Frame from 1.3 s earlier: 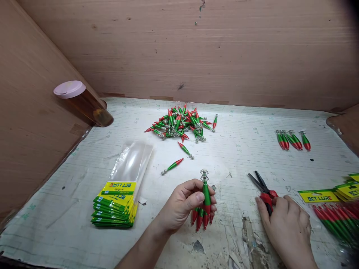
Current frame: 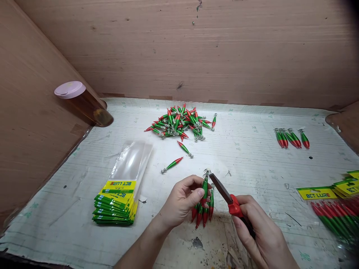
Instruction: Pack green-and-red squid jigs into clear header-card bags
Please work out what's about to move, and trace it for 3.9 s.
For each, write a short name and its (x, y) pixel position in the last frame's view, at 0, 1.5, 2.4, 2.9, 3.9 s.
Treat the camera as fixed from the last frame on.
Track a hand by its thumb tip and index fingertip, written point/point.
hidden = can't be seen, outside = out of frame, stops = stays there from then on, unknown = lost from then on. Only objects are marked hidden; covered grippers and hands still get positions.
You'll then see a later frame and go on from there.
left hand: (206, 190)/(207, 190) (208, 191)/(207, 191) (207, 191)/(206, 194) (207, 188)/(210, 191) (201, 182)/(206, 184)
right hand: (236, 217)/(234, 222) (232, 220)/(233, 230) (234, 223)/(240, 237) (232, 220)/(238, 232) (229, 216)/(230, 225)

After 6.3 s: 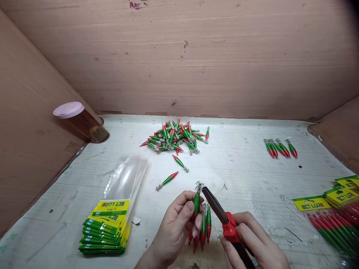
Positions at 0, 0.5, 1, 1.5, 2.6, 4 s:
red-handled pliers: hidden (229, 224) (229, 219) (237, 212) (253, 219) (235, 233)
green-and-red squid jig: (197, 202) (197, 202) (194, 200) (186, 196) (187, 226) (187, 226)
green-and-red squid jig: (168, 180) (168, 180) (168, 180) (168, 180) (167, 175) (199, 214)
left hand: (194, 201)/(200, 204) (195, 202)/(198, 204) (194, 199)/(197, 200) (186, 199)/(187, 198) (162, 174)/(162, 172) (191, 227)/(190, 230)

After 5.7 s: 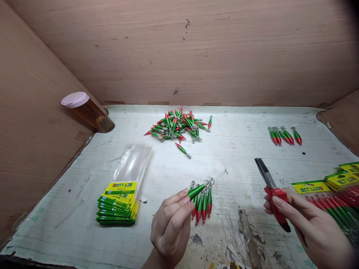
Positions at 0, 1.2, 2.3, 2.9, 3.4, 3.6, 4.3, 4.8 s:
red-handled pliers: (274, 194) (239, 212) (235, 213) (240, 207) (244, 207) (246, 207) (239, 218) (239, 218)
green-and-red squid jig: (195, 193) (198, 194) (197, 190) (181, 191) (181, 194) (181, 194) hidden hidden
green-and-red squid jig: (182, 149) (182, 149) (182, 149) (182, 149) (182, 152) (195, 171) (210, 200) (210, 200)
left hand: (188, 203)/(195, 206) (190, 205)/(198, 206) (195, 195)/(196, 186) (179, 196)/(179, 191) (180, 152)/(185, 153) (195, 173)/(198, 167) (207, 200)/(216, 192) (211, 210)/(209, 194)
right hand: (271, 200)/(270, 202) (242, 224)/(236, 232) (237, 225)/(236, 237) (244, 218)/(242, 227) unknown

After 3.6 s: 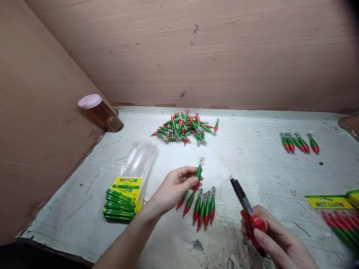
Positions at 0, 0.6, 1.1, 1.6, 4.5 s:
red-handled pliers: (251, 217) (242, 228) (242, 229) (241, 228) hidden
green-and-red squid jig: (198, 176) (210, 209) (210, 209) (206, 206) hidden
green-and-red squid jig: (217, 126) (217, 126) (217, 126) (217, 126) (236, 165)
left hand: (198, 178)/(202, 171) (209, 207)/(218, 199) (212, 217)/(211, 200) (214, 218)/(203, 198) (237, 163)/(237, 162)
right hand: (253, 228)/(248, 236) (245, 239)/(237, 249) stops

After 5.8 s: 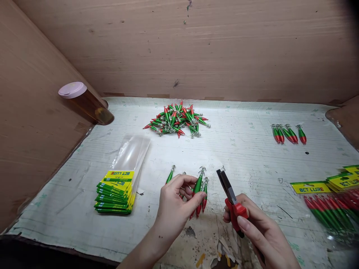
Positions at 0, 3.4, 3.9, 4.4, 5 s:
green-and-red squid jig: (198, 186) (161, 178) stops
green-and-red squid jig: hidden hidden (165, 119) (198, 159) (205, 179)

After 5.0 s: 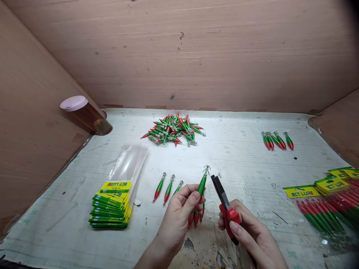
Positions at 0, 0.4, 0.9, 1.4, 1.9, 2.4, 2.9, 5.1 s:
red-handled pliers: (228, 211) (226, 215) (226, 217) (224, 219) (220, 216) (220, 216) (222, 207) hidden
green-and-red squid jig: (201, 187) (202, 190) (205, 192) (199, 188) (200, 190) (199, 190) (188, 180) (155, 186)
left hand: (200, 192)/(202, 190) (201, 195)/(202, 190) (202, 197)/(206, 194) (202, 195)/(206, 190) (202, 195)/(212, 195) (198, 193)/(208, 190) (187, 183)/(192, 179) (157, 131)/(158, 127)
right hand: (232, 220)/(228, 234) (229, 223)/(220, 232) (229, 225)/(225, 244) (229, 227)/(223, 244) (223, 222)/(218, 238) (225, 223)/(220, 240) (229, 215)/(217, 212) unknown

